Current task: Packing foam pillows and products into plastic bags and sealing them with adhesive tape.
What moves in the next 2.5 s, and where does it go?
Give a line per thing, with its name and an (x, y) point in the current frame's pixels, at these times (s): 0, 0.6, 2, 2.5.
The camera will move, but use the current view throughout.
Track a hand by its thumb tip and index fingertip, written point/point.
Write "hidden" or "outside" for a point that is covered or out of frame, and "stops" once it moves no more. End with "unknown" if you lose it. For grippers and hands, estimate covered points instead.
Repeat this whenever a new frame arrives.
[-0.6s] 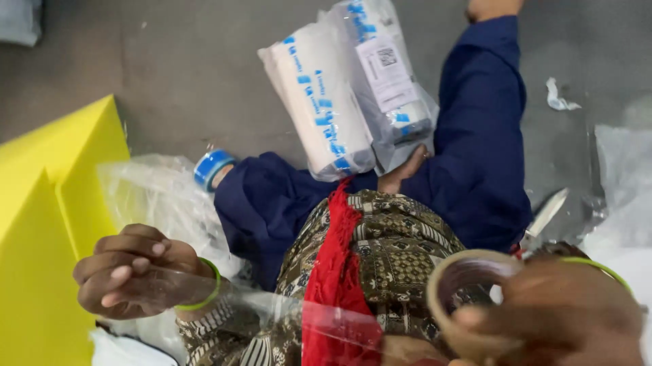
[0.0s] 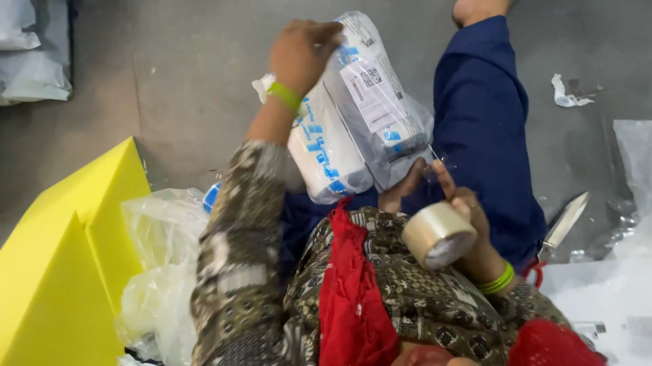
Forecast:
roll of clear packing tape: (439, 236) (402, 204) (414, 179) (436, 161)
left hand: (338, 38)/(337, 28) (350, 29)/(338, 6) (406, 169)/(404, 162) (285, 176)/(284, 171)
right hand: (457, 220)/(450, 216) (424, 182)/(419, 179) (408, 187)/(418, 164) (423, 178)/(436, 155)

